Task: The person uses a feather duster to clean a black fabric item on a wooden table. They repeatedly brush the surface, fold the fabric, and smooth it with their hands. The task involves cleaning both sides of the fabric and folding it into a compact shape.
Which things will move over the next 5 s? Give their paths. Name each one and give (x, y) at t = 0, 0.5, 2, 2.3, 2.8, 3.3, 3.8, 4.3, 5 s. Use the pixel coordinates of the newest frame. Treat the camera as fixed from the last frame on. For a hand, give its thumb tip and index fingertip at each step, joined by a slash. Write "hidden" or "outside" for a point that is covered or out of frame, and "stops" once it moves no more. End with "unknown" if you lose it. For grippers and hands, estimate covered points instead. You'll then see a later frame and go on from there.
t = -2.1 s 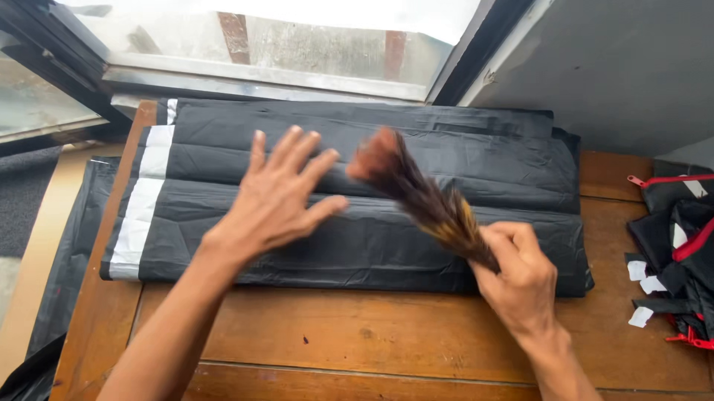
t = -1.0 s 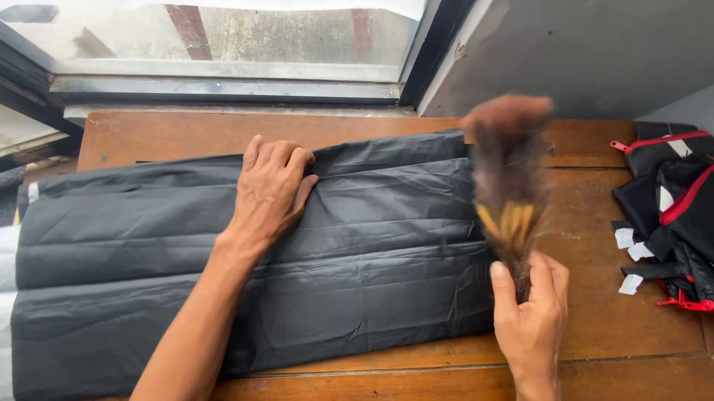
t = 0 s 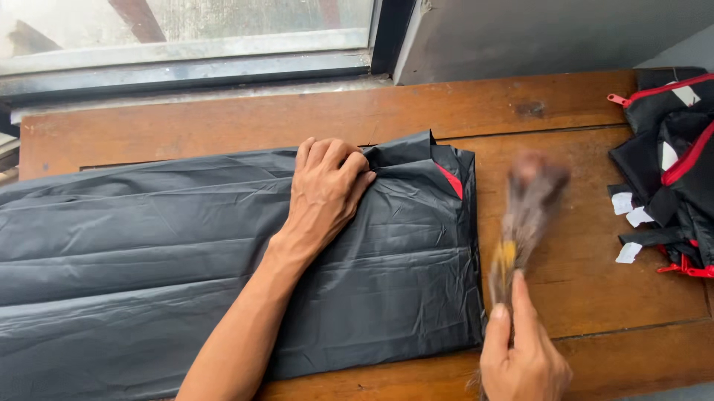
brown and yellow feather duster: (512, 251) (502, 246) (472, 203) (315, 257) (427, 214) (410, 190) (396, 172) (430, 167) (381, 175)
folded black fabric with silver stripe: (218, 270) (216, 264) (210, 255) stops
left hand: (372, 170)/(361, 169) (383, 165)/(377, 161) (321, 196)/(318, 160) (293, 196)/(303, 154) (303, 184)/(307, 154) (278, 182)/(288, 152) (275, 180)/(278, 148) (287, 180)/(275, 144) (290, 185)/(276, 148)
right hand: (498, 309)/(516, 279) (489, 301)/(502, 271) (463, 256)/(477, 220) (332, 303)/(332, 266) (413, 272)/(423, 237) (397, 239)/(402, 200) (376, 226)/(397, 181) (422, 217)/(426, 179) (378, 224)/(382, 185)

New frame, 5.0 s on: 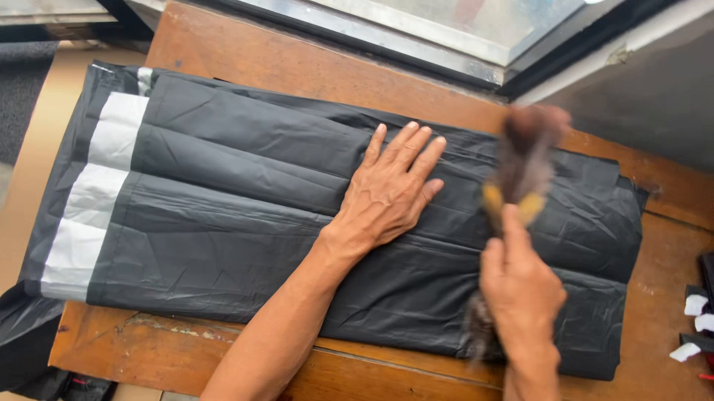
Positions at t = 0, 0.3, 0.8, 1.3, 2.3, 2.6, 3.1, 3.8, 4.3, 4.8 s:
brown and yellow feather duster: (512, 200) (569, 203) (394, 211) (369, 231) (316, 215) (178, 179) (195, 189) (282, 198) (193, 155) (240, 177)
left hand: (437, 182)/(441, 142) (412, 177)/(415, 148) (374, 148)/(393, 128) (410, 158)/(408, 132) (315, 281)/(321, 241) (237, 248)/(215, 208) (236, 258)/(222, 211) (300, 275)/(295, 228) (236, 219)/(220, 177) (253, 247)/(229, 183)
right hand: (493, 247)/(505, 210) (548, 248)/(564, 212) (381, 253)/(381, 214) (377, 238)/(379, 234) (351, 183)/(366, 149) (346, 179)/(360, 147) (347, 181)/(362, 151) (360, 179)/(375, 147) (355, 182)/(371, 148) (252, 245)/(251, 195)

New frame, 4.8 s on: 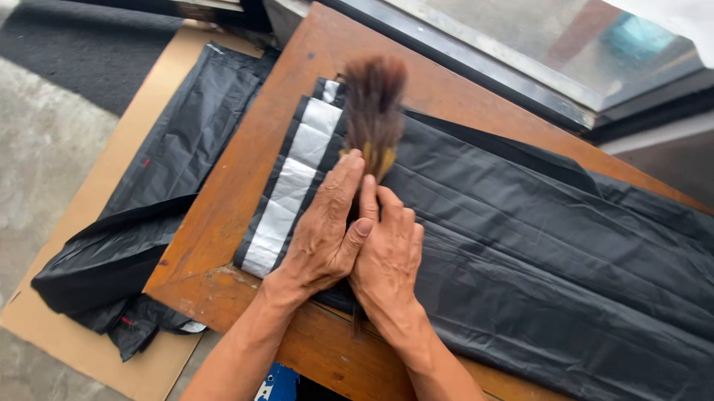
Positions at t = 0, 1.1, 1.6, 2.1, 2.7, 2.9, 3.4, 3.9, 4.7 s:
brown and yellow feather duster: (369, 159) (584, 270) (555, 294) (636, 322) (638, 307) (588, 302) (670, 306) (645, 304) outside
folded black fabric with silver stripe: (496, 251) (496, 251) (554, 272) (532, 258) (503, 244) (491, 242) (463, 223) stops
left hand: (373, 222)/(364, 162) (540, 213)/(552, 156) (532, 203)/(573, 178) (561, 181)/(560, 175) (573, 165)/(564, 169) (564, 168)/(557, 169) (599, 241)/(609, 204) (578, 253)/(585, 216) (583, 241)/(606, 204)
right hand: (354, 223)/(370, 178) (572, 334)/(594, 297) (551, 360)/(570, 322) (628, 385)/(652, 358) (633, 369)/(656, 344) (600, 364)/(615, 336) (656, 356)/(677, 333) (638, 360)/(654, 335) (706, 379)/outside

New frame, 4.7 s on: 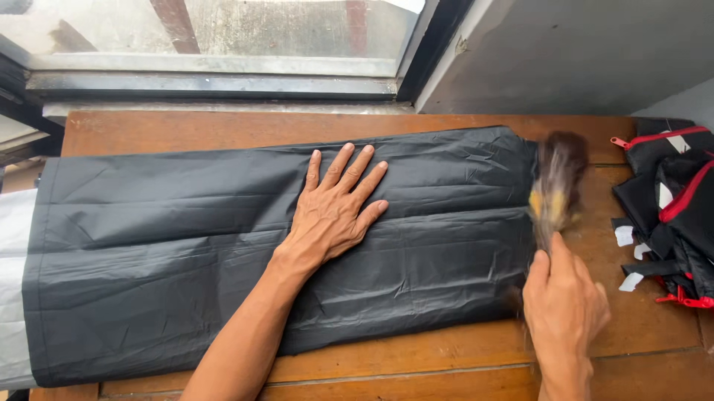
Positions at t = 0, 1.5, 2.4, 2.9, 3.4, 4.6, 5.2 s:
brown and yellow feather duster: (549, 208) (478, 230) (552, 234) (510, 236) (356, 311) (216, 187) (239, 147)
folded black fabric with silver stripe: (268, 247) (268, 247) (268, 247) (268, 247) (268, 247) (268, 247) (273, 261)
left hand: (385, 205)/(386, 165) (369, 189)/(366, 152) (403, 204)/(401, 158) (441, 216)/(438, 172) (333, 181)/(329, 159) (337, 290)/(345, 249) (325, 251)/(315, 217)
right hand: (538, 260)/(551, 235) (493, 276)/(492, 248) (547, 284)/(538, 260) (517, 287)/(518, 259) (412, 339)/(384, 316) (259, 188)/(235, 178) (274, 168)/(263, 141)

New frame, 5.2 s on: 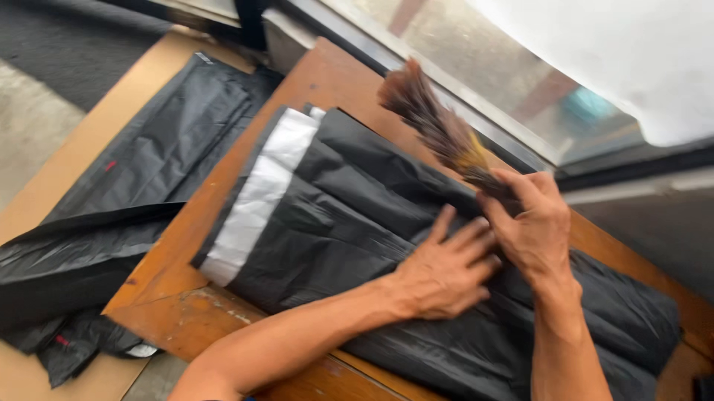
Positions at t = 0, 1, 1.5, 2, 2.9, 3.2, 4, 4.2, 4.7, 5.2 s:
brown and yellow feather duster: (466, 159) (654, 289) outside (585, 400) (644, 387) (654, 391) (679, 333) (637, 330) (598, 349) outside
folded black fabric with silver stripe: (430, 267) (430, 290) (481, 285) (459, 234) (429, 245) stops
left hand: (485, 290)/(494, 257) (442, 231)/(461, 181) (470, 198)/(459, 182) (372, 262)/(378, 276) (568, 349)/(599, 301) (599, 327)/(621, 282) (590, 322)/(611, 280) (584, 320)/(611, 276) (573, 313)/(587, 276) (564, 270)/(585, 235)
right hand: (484, 195)/(494, 169) (646, 319)/(655, 315) outside outside outside outside (623, 367)/(641, 338) (602, 370)/(615, 343) (569, 389)/(587, 358) (653, 372)/(682, 357)

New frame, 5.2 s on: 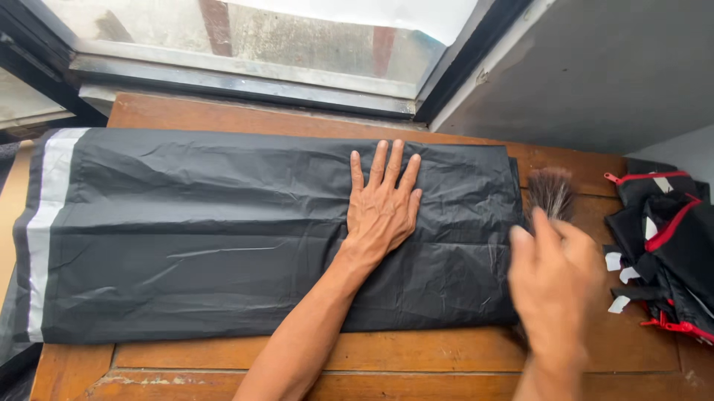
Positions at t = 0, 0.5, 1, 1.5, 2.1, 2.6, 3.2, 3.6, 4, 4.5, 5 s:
brown and yellow feather duster: (547, 212) (554, 255) (554, 255) (554, 255) (554, 255) (554, 255) (554, 255) (554, 255) (554, 255) hidden hidden
left hand: (420, 192)/(419, 156) (414, 195)/(415, 156) (387, 183)/(379, 147) (384, 188)/(378, 145) (361, 184)/(350, 145) (356, 185)/(346, 146) (356, 189)/(344, 149) (347, 192)/(340, 150) (300, 178)/(281, 140) (255, 175)/(240, 141) (192, 161)/(172, 126)
right hand: (515, 240)/(532, 216) (396, 180)/(423, 142) (434, 170)/(461, 144) (356, 175)/(381, 141) (373, 187)/(406, 150) (411, 180)/(439, 148) (330, 194)/(359, 158) (309, 189)/(338, 152) (291, 188)/(325, 154) (250, 185)/(283, 155) (156, 184)/(204, 146)

